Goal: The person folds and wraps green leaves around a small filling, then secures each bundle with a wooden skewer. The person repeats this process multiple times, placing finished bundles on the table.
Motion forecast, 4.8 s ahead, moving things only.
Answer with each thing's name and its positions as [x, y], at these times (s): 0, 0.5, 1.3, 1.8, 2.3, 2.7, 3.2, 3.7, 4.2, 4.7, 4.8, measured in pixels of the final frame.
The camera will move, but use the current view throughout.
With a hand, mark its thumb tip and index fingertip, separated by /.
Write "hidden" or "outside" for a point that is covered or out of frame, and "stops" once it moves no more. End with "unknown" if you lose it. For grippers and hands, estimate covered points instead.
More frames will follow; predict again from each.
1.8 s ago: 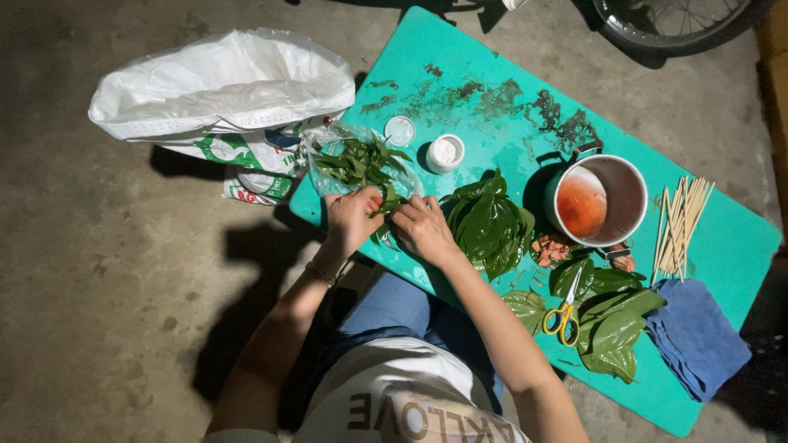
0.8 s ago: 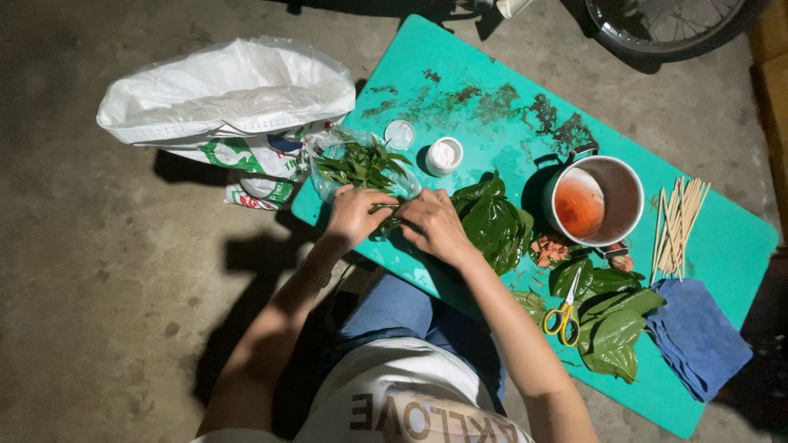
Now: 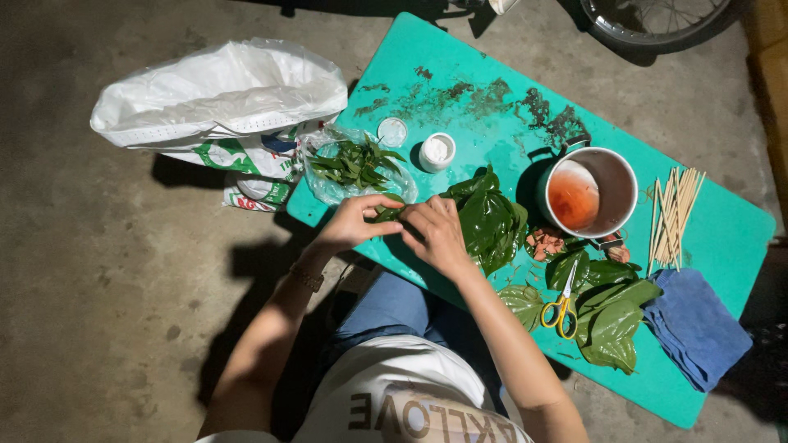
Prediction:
left hand: [396, 229]/[401, 208] [396, 225]/[401, 203] [396, 218]/[400, 206] [394, 213]/[399, 203] [396, 217]/[399, 207] [400, 219]/[398, 203] [405, 221]/[406, 206] [407, 223]/[410, 208] [405, 221]/[409, 207] stops
right hand: [403, 234]/[404, 218] [406, 233]/[407, 219] [408, 234]/[413, 221] [412, 231]/[411, 218] [421, 236]/[406, 224] [414, 237]/[413, 233] [417, 245]/[420, 235] [417, 236]/[417, 222] [416, 237]/[414, 217] [417, 233]/[420, 220] [418, 237]/[423, 224]

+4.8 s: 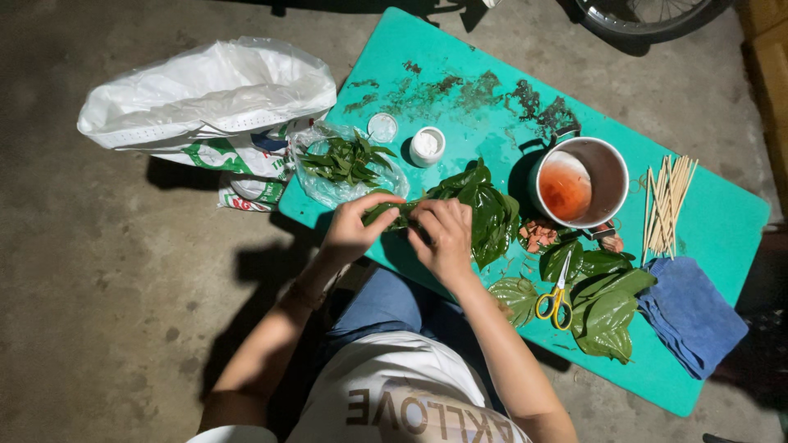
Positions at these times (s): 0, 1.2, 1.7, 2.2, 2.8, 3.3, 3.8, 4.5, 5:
folded green leaf bundle: [394, 215] [402, 229] [419, 214] [439, 202] [429, 215] [433, 233] [452, 235] [456, 240] [457, 240]
narrow green leaf strip: hidden [381, 196] [381, 196] [381, 196] [381, 196] [381, 196] [381, 196] [382, 199] [374, 213]
left hand: [396, 213]/[400, 200] [394, 232]/[408, 223] [392, 236]/[405, 209] [430, 225]/[433, 212] [424, 232]/[425, 218] [423, 252]/[425, 241] [377, 212]/[367, 203] [375, 204]/[368, 192] [368, 217]/[363, 206]
right hand: [411, 233]/[415, 219] [415, 247]/[418, 231] [427, 235]/[430, 221] [445, 223]/[454, 212] [441, 239]/[444, 224] [435, 256]/[439, 244] [465, 252]/[472, 243] stops

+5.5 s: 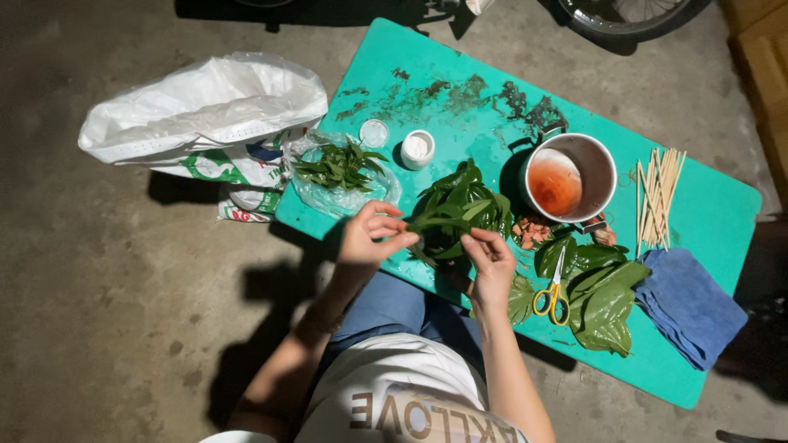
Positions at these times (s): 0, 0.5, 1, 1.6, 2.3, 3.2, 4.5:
folded green leaf bundle: [454, 226] [464, 242] [455, 250] [447, 235] [459, 233] [440, 230] [442, 223]
narrow green leaf strip: [422, 223] [450, 234] [447, 256] hidden hidden hidden hidden
left hand: [410, 240]/[399, 218] [439, 244]/[432, 227] [444, 260]/[447, 237] [442, 244]/[430, 216] [438, 244]/[426, 215] [430, 241]/[412, 210] [434, 241]/[421, 208]
right hand: [465, 241]/[471, 233] [483, 246]/[491, 235] [469, 246]/[472, 233] [459, 246]/[464, 234] [488, 235]/[496, 224] [468, 240]/[459, 232] [448, 237]/[451, 225]

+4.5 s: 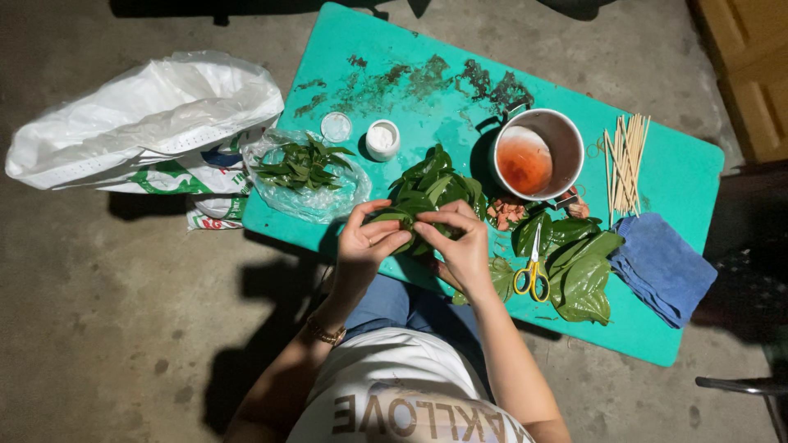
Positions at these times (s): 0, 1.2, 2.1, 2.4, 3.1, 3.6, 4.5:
folded green leaf bundle: [412, 218] [409, 223] [432, 220] [430, 219] [422, 225] [421, 225] [419, 212]
left hand: [406, 237]/[390, 204] [405, 235]/[388, 208] [427, 247]/[404, 219] [429, 241]/[422, 225] [421, 230]/[424, 223] [420, 230]/[422, 216] [414, 225]/[406, 208]
right hand: [420, 231]/[422, 219] [418, 236]/[420, 233] [436, 231]/[456, 215] [436, 235]/[446, 220] [438, 239]/[437, 225] [436, 231]/[435, 221] [430, 230]/[429, 222]

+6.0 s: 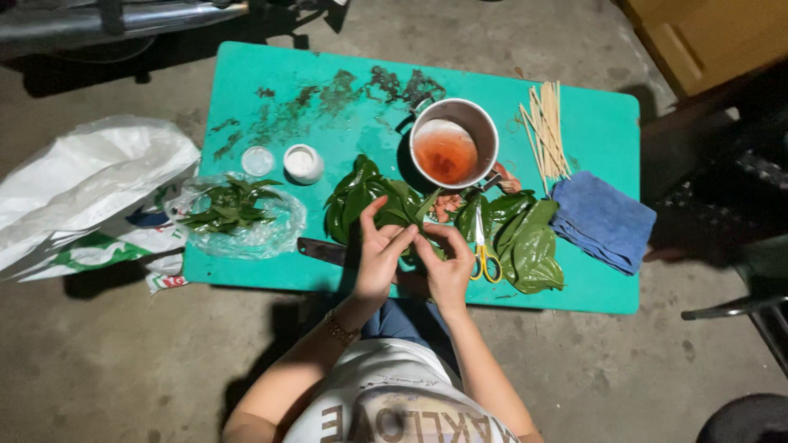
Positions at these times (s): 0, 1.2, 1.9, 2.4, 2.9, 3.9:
folded green leaf bundle: [415, 218] [538, 238] [591, 248] [580, 227] [545, 280] [524, 222]
wooden skewer: hidden hidden hidden [595, 191] [578, 210] [538, 254]
left hand: [411, 229]/[387, 198] [535, 239]/[528, 199] [529, 152]/[531, 151] [590, 201]/[584, 193] [521, 211]/[525, 216] [512, 271]/[515, 275]
right hand: [418, 239]/[424, 228] [540, 250]/[547, 238] [609, 263]/[611, 253] [597, 247]/[604, 230] [564, 280]/[556, 265] [549, 231]/[556, 219]

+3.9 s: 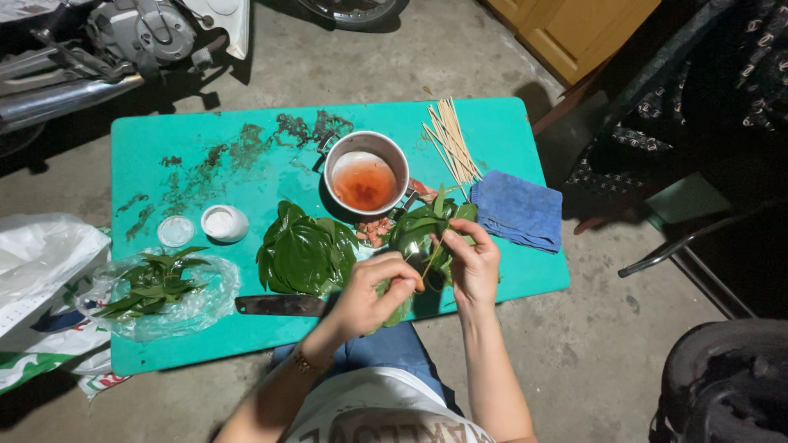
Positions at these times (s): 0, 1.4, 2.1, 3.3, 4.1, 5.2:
folded green leaf bundle: [427, 231] [403, 259] [403, 257] [403, 285] [412, 266] [385, 282]
wooden skewer: [431, 260] [413, 277] hidden hidden hidden hidden
left hand: [412, 282]/[416, 284] [386, 252]/[403, 243] [382, 262]/[395, 247] [378, 279]/[396, 251] [384, 280]/[390, 284] [383, 265]/[399, 261]
right hand: [450, 235]/[455, 222] [426, 264]/[425, 253] [428, 260]/[426, 250] [425, 289]/[432, 281] [436, 257]/[433, 248] [404, 282]/[407, 272]

